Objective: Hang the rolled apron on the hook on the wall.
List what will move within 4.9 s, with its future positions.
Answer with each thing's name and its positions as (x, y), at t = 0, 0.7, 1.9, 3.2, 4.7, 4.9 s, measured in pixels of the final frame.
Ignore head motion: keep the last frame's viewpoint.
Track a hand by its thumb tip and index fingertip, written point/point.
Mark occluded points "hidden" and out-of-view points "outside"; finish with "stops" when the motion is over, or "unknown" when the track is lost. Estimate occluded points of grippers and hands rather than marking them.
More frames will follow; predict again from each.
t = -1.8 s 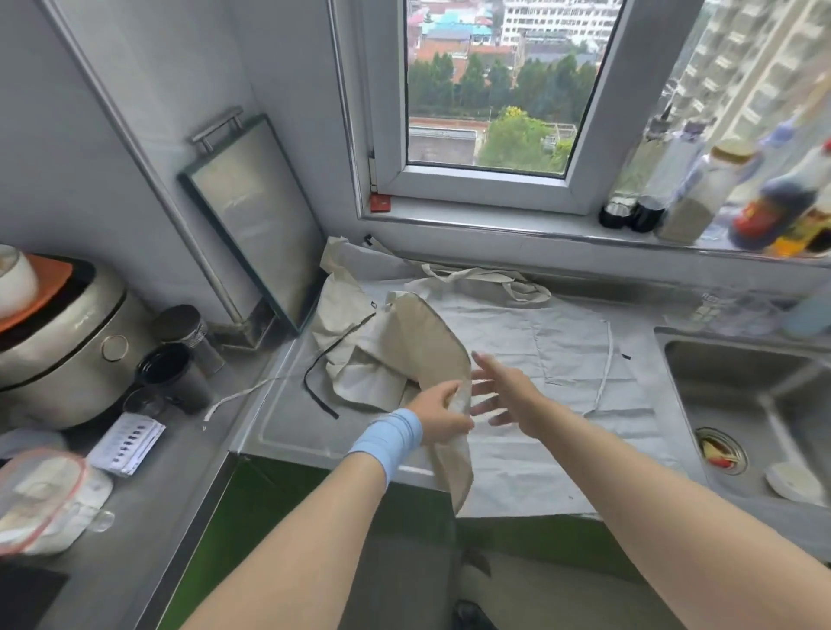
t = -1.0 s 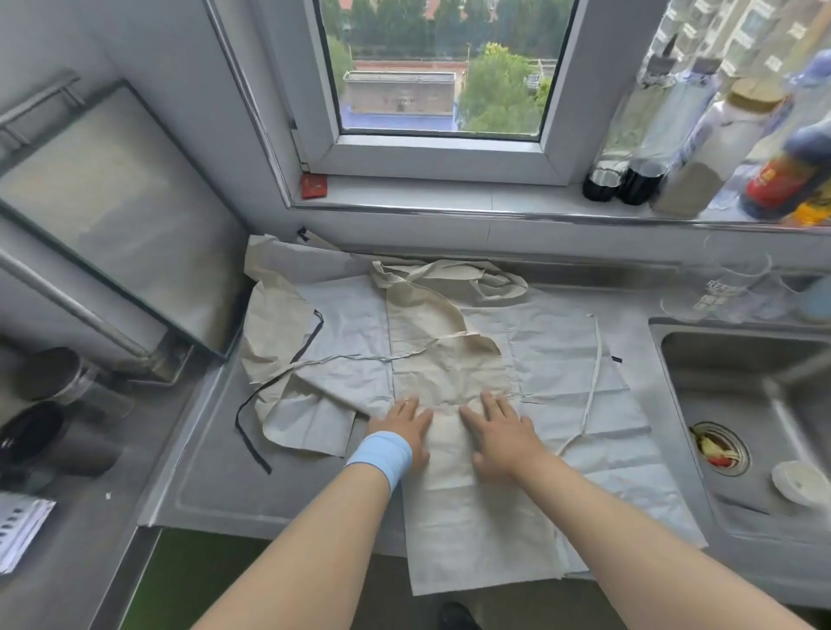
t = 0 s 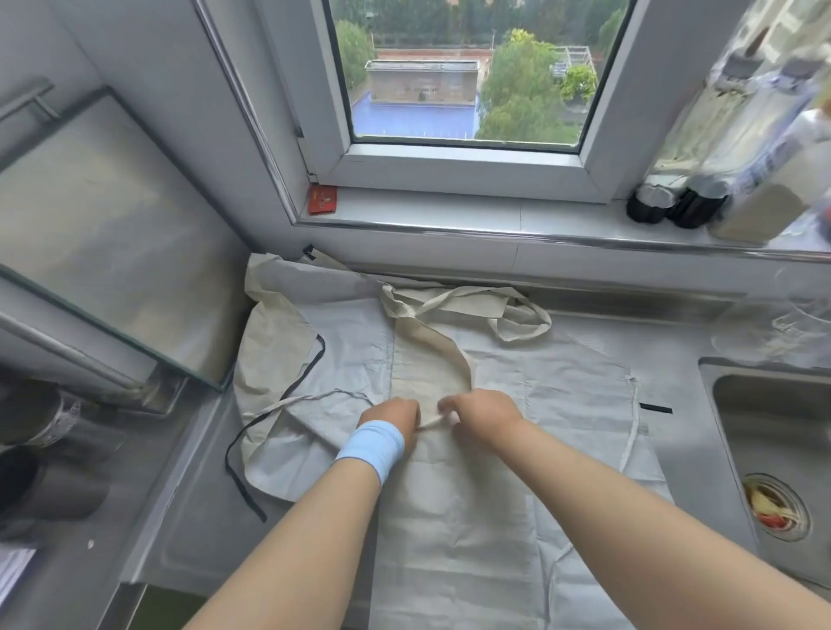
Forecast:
beige apron with cooking print and cream straps: (493, 468) (509, 492) (509, 473) (502, 451) (489, 499) (460, 499)
left hand: (408, 425)/(416, 418) (483, 367)/(499, 388) (497, 401)/(497, 404) (456, 409)/(462, 390) (524, 446)/(528, 466) (478, 439)/(478, 458)
right hand: (464, 418)/(444, 406) (493, 373)/(477, 372) (522, 422)/(516, 424) (526, 414)/(531, 402) (546, 509)/(549, 471) (457, 524)/(444, 490)

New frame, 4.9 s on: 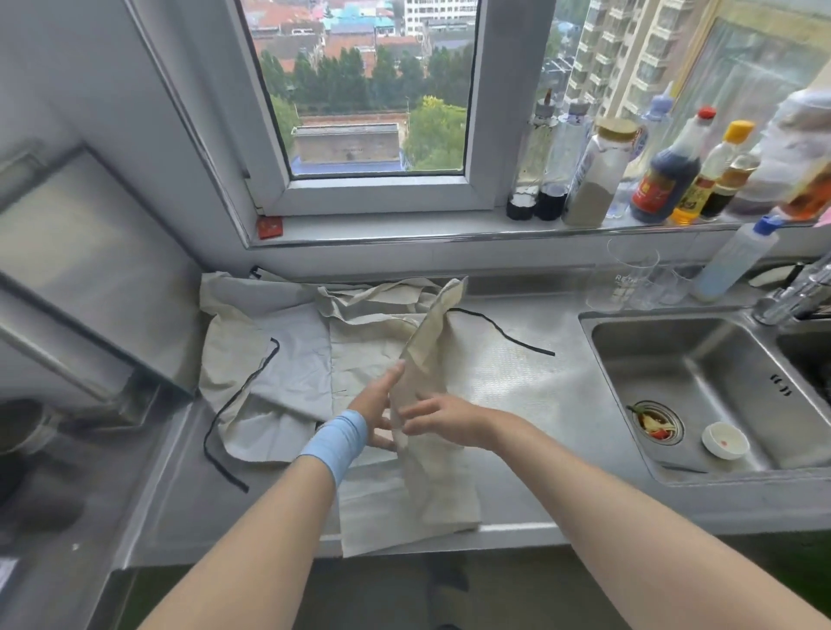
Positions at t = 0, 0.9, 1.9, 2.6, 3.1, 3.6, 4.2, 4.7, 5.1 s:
beige apron with cooking print and cream straps: (403, 416) (397, 396) (385, 366) (396, 362) (390, 395) (402, 407) (415, 403) (398, 401) (391, 422)
left hand: (408, 365)/(413, 387) (393, 316)/(405, 299) (383, 278)/(390, 279) (378, 248)/(375, 249) (363, 408)/(355, 368) (412, 353)/(420, 338) (414, 361)/(412, 340) (408, 462)/(407, 441) (407, 526)/(409, 478)
right hand: (402, 430)/(391, 416) (435, 312)/(433, 299) (406, 304)/(408, 294) (424, 317)/(423, 321) (415, 368)/(420, 340) (430, 392)/(441, 384) (435, 375)/(444, 378) (430, 445)/(426, 411) (430, 574)/(416, 482)

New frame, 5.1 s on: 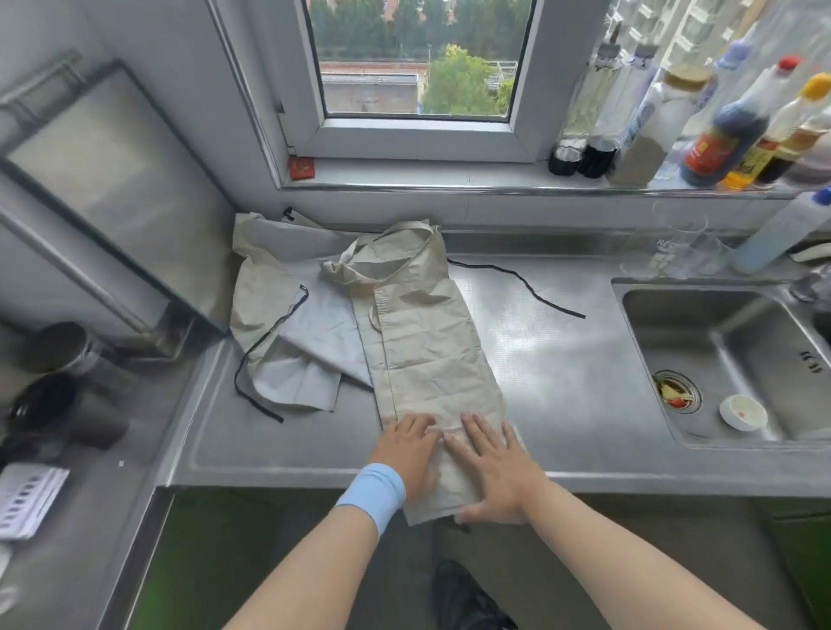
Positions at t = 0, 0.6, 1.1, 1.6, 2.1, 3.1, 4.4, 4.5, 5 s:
beige apron with cooking print and cream straps: (426, 370) (435, 401) (429, 365) (426, 367) (422, 349) (418, 321) (390, 326) (393, 326) (409, 330)
left hand: (438, 466)/(440, 424) (411, 470)/(415, 473) (382, 346)/(392, 342) (398, 344)/(403, 338) (346, 288)/(339, 267) (356, 236)/(358, 241) (316, 277)/(315, 272) (335, 261)/(338, 259) (408, 239)/(396, 258)
right hand: (458, 511)/(448, 428) (490, 468)/(499, 465) (468, 330)/(466, 339) (444, 333)/(439, 333) (416, 275)/(411, 278) (385, 298)/(383, 296) (391, 236)/(379, 236) (420, 244)/(410, 245) (417, 265)/(411, 266)

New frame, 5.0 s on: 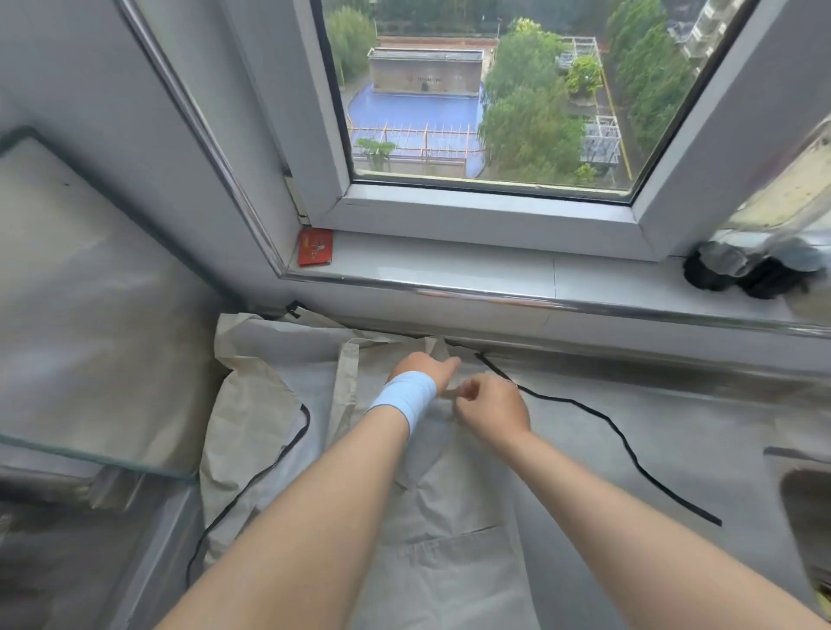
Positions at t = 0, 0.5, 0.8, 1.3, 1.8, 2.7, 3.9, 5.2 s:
beige apron with cooking print and cream straps: (441, 513) (443, 507) (439, 507) (434, 507) (441, 545) outside (429, 588) (416, 572)
left hand: (455, 360)/(434, 378) (461, 382)/(439, 386) (431, 353)/(426, 373) (409, 360)/(410, 351) (418, 571)/(418, 552) outside (373, 545)/(376, 529) (404, 538)/(393, 481)
right hand: (464, 405)/(455, 404) (459, 428)/(442, 411) (446, 424)/(448, 409) (459, 400)/(459, 397) (489, 546)/(475, 535) outside (495, 460)/(492, 466) (427, 547)/(411, 499)

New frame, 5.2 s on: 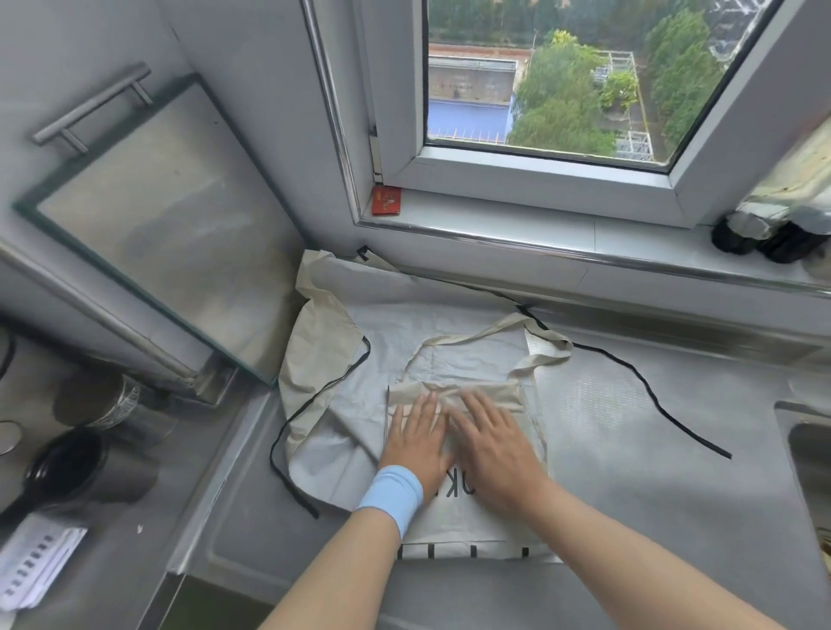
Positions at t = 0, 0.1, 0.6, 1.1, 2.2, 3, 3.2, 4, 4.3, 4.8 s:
beige apron with cooking print and cream straps: (461, 470) (457, 474) (462, 481) (473, 518) (470, 467) (467, 457) (467, 452) (464, 447) (463, 438) (471, 432)
left hand: (452, 442)/(442, 400) (440, 454)/(437, 407) (430, 586)/(427, 508) (421, 529)/(408, 536) (433, 460)/(436, 414) (433, 489)/(428, 468) (428, 452)/(413, 456) (432, 474)/(427, 448) (421, 434)/(415, 429) (454, 440)/(457, 446)
right hand: (472, 449)/(458, 414) (464, 470)/(459, 424) (476, 577)/(468, 507) (520, 530)/(537, 527) (494, 464)/(491, 416) (496, 471)/(506, 473) (500, 450)/(511, 453) (500, 476)/(511, 460) (504, 431)/(517, 431) (490, 430)/(475, 406)

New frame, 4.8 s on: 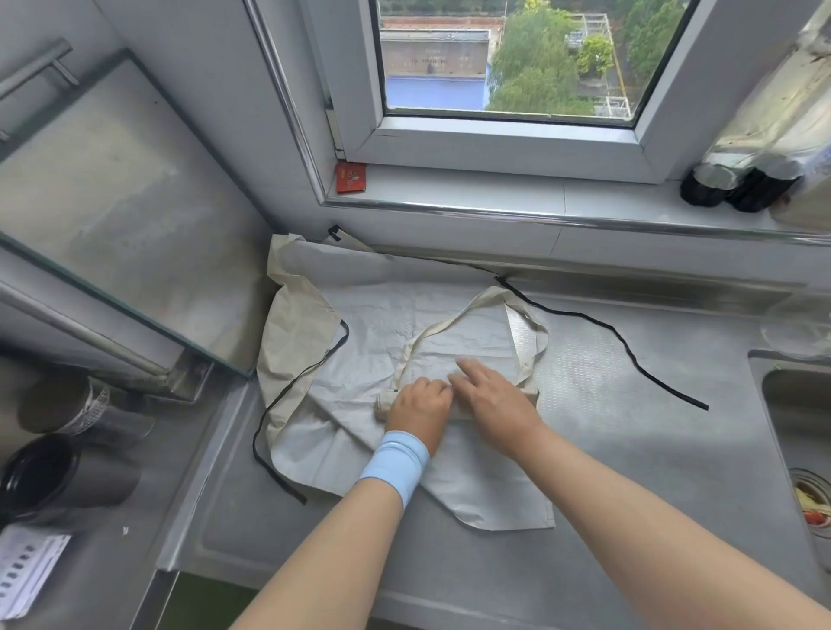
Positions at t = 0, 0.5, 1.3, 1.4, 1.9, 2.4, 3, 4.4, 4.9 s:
beige apron with cooking print and cream straps: (453, 404) (448, 405) (439, 409) (424, 405) (355, 492) (297, 607) outside outside outside
left hand: (436, 413)/(440, 419) (423, 426)/(431, 382) (411, 445)/(415, 421) (399, 449)/(404, 431) outside/(372, 554) outside/(351, 574) outside outside (220, 563)/(193, 562)
right hand: (472, 401)/(455, 378) (477, 421)/(473, 398) (480, 412)/(488, 399) (468, 393)/(462, 378) (415, 434)/(381, 403) (376, 502)/(319, 490) unknown

